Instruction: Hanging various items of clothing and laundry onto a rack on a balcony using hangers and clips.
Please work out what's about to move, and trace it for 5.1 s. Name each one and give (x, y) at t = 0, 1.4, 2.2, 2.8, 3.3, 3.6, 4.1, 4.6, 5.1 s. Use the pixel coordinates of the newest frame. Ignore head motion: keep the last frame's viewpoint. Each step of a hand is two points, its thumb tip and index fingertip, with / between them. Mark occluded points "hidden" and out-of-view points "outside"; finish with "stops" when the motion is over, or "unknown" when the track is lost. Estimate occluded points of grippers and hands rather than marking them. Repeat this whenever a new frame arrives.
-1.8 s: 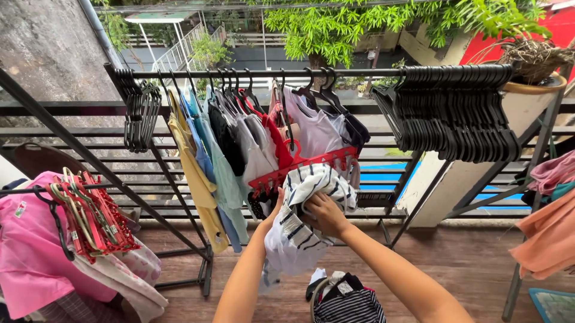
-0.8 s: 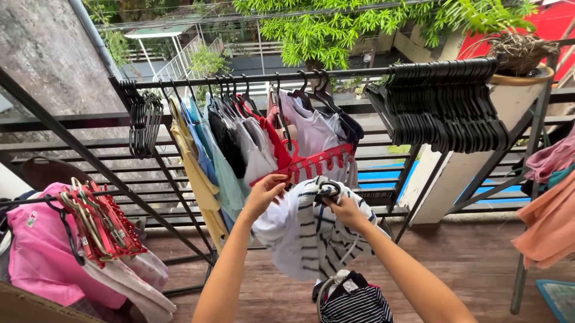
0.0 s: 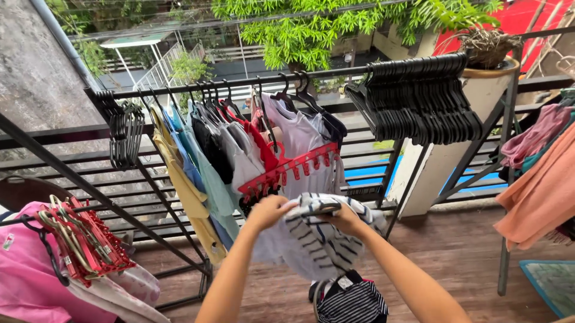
white striped shirt on black hanger: (313, 233) (303, 235) (309, 237) (319, 224) (350, 223) (403, 226) (370, 175) (349, 120) (341, 124)
left hand: (295, 205)/(288, 207) (289, 214)/(281, 210) (287, 209)/(283, 202) (290, 207)/(299, 193) (329, 206)/(317, 180) (327, 180)/(316, 158) (329, 162)/(314, 145) (324, 166)/(317, 161) (321, 164)/(313, 158)
right hand: (318, 216)/(315, 209) (345, 204)/(346, 207) (354, 213)/(354, 208) (347, 213)/(346, 207) (385, 210)/(389, 210) (415, 215)/(424, 217) (375, 169)/(377, 164) (354, 114)/(355, 115) (333, 111)/(335, 100)

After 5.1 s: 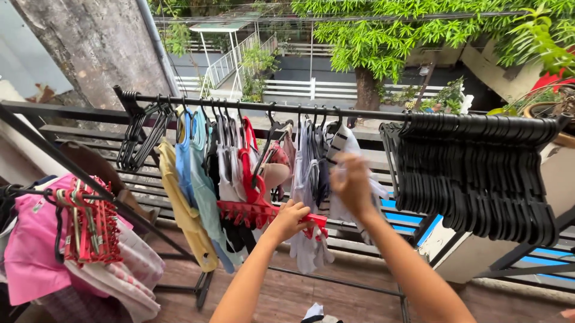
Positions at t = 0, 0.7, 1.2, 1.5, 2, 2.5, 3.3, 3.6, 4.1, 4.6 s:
red clip hanger with socks: (270, 214) (272, 208) (280, 226) (240, 240) (157, 226) (166, 206) (167, 127) (155, 137) stops
small bunch of black hangers: (142, 135) (142, 135) (142, 135) (142, 135) (142, 135) (142, 135) (142, 135) (140, 132) (131, 132) (131, 132)
left hand: (312, 225)/(307, 214) (277, 199)/(265, 177) (270, 217)/(257, 189) (234, 229)/(215, 201) (175, 222)/(143, 209) (168, 203)/(159, 184) (136, 170)/(118, 156) (146, 169)/(128, 158) (202, 230)/(160, 211) (245, 235)/(223, 203)
right hand: (335, 170)/(340, 158) (308, 221)/(307, 220) (328, 237)/(327, 237) (286, 247)/(287, 246) (171, 252)/(175, 249) (149, 229)/(153, 212) (161, 140)/(162, 131) (144, 162)/(152, 131) (194, 227)/(228, 200) (248, 234)/(261, 203)

